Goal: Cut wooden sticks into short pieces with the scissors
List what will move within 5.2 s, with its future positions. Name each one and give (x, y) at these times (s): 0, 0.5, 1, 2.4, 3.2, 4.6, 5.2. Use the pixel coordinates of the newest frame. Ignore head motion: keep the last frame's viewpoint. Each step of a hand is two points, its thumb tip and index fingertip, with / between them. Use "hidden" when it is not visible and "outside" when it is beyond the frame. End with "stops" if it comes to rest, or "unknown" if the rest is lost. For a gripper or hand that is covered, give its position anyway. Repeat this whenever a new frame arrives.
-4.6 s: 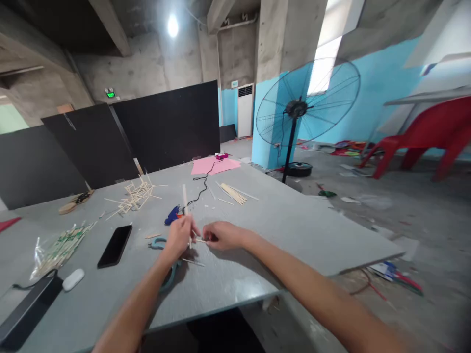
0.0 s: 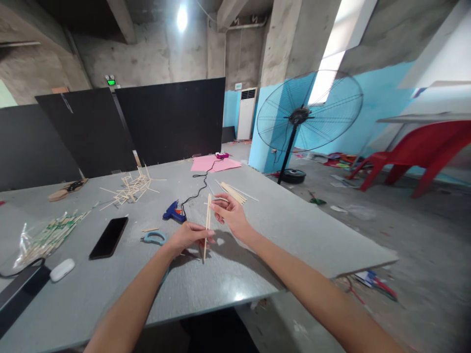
long wooden stick: (206, 229) (207, 231) (207, 232) (209, 241) (205, 234) (201, 229) (201, 229)
shorter wooden stick: (210, 214) (210, 214) (211, 217) (207, 221) (212, 205) (198, 215) (198, 215)
left hand: (214, 232)/(214, 240) (215, 234)/(214, 242) (216, 236)/(213, 245) (210, 224)/(214, 227) (205, 217)/(207, 219) (201, 213)/(202, 219) (201, 212)/(202, 217)
right hand: (211, 205)/(215, 199) (210, 205)/(215, 199) (210, 207)/(212, 201) (206, 214)/(208, 208) (220, 196)/(223, 196) (199, 222)/(203, 228) (199, 223)/(204, 228)

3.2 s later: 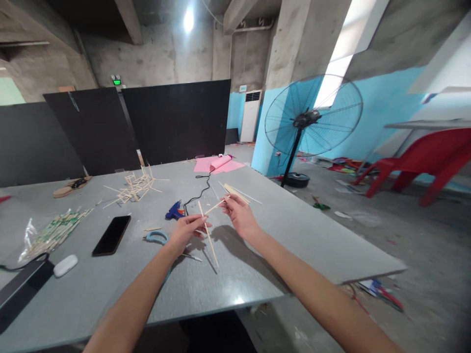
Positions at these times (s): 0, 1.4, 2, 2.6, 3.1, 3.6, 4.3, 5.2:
shorter wooden stick: (216, 206) (201, 215) (201, 215) (201, 216) (202, 221) stops
right hand: (225, 198)/(227, 198) (202, 223)/(206, 229) (203, 224)/(207, 229) (202, 226)/(201, 233) (202, 230)/(203, 240) (201, 234)/(202, 244) stops

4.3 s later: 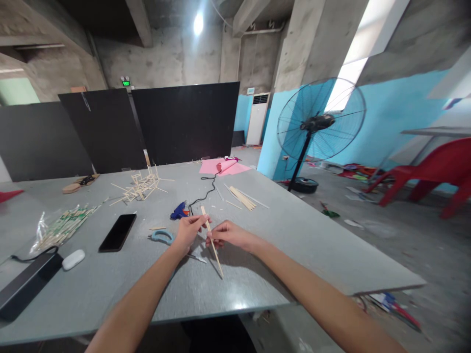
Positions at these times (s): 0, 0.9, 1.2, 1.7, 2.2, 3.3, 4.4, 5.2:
long wooden stick: (212, 241) (211, 242) (212, 242) (212, 241) (211, 241) (234, 255) (252, 267) (215, 215)
shorter wooden stick: (208, 224) (208, 224) (208, 224) (208, 224) (208, 224) (217, 242) hidden (212, 224)
left hand: (210, 216)/(211, 222) (210, 216)/(211, 223) (210, 216)/(211, 223) (211, 216)/(211, 223) (210, 217)/(211, 223) (197, 217)/(202, 202) (252, 270)/(240, 282) (216, 219)/(218, 230)
right hand: (206, 235)/(207, 245) (206, 237)/(206, 246) (206, 237)/(207, 246) (206, 237)/(207, 246) (206, 237)/(207, 247) (224, 253)/(230, 262) (247, 274)/(251, 281) (213, 216)/(217, 228)

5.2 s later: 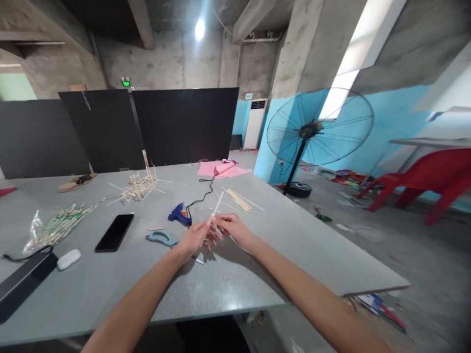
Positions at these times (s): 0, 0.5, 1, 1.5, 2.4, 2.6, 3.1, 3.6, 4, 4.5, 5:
long wooden stick: (213, 217) (213, 223) stops
shorter wooden stick: (210, 226) (213, 235) stops
left hand: (214, 221)/(216, 231) (219, 234)/(221, 242) (218, 241)/(219, 248) stops
right hand: (211, 218)/(215, 229) (212, 227)/(217, 237) (213, 234)/(215, 239) stops

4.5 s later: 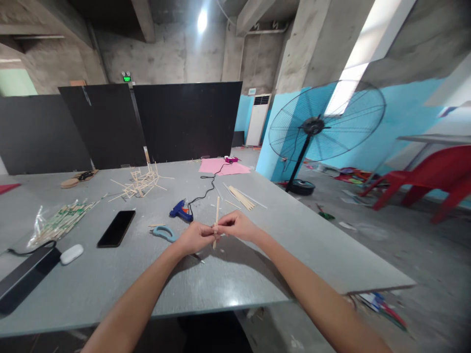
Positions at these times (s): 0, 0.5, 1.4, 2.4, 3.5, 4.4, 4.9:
long wooden stick: (216, 223) (216, 223) (216, 223) (216, 223) (216, 223) (166, 192) (182, 199)
shorter wooden stick: (216, 233) (215, 234) (216, 234) (215, 234) (215, 234) (173, 198) (186, 209)
blue-handled scissors: (173, 238) (173, 238) (173, 238) (173, 238) (173, 238) (165, 258) (205, 267)
left hand: (218, 237)/(220, 243) (219, 238)/(220, 243) (219, 238)/(220, 243) (219, 237)/(221, 243) (219, 238)/(219, 244) (176, 195)/(178, 195) (192, 210)/(193, 212)
right hand: (214, 229)/(217, 235) (215, 230)/(217, 236) (214, 230)/(217, 235) (215, 230)/(217, 235) (214, 230)/(217, 235) (168, 261)/(163, 245) (219, 287)/(186, 259)

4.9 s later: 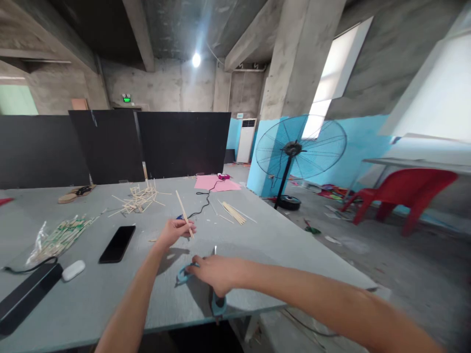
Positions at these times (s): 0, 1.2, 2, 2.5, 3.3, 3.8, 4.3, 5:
long wooden stick: (185, 214) (207, 229) (204, 226) (203, 229) stops
shorter wooden stick: (188, 224) (206, 237) (203, 236) (202, 239) stops
blue-handled scissors: (206, 278) (239, 257) (243, 247) (236, 240) (225, 230) stops
left hand: (194, 224)/(194, 226) (210, 241)/(210, 244) (207, 239)/(209, 242) (207, 242)/(209, 246) stops
right hand: (219, 298)/(187, 271) (259, 266)/(254, 265) (247, 257)/(248, 258) unknown

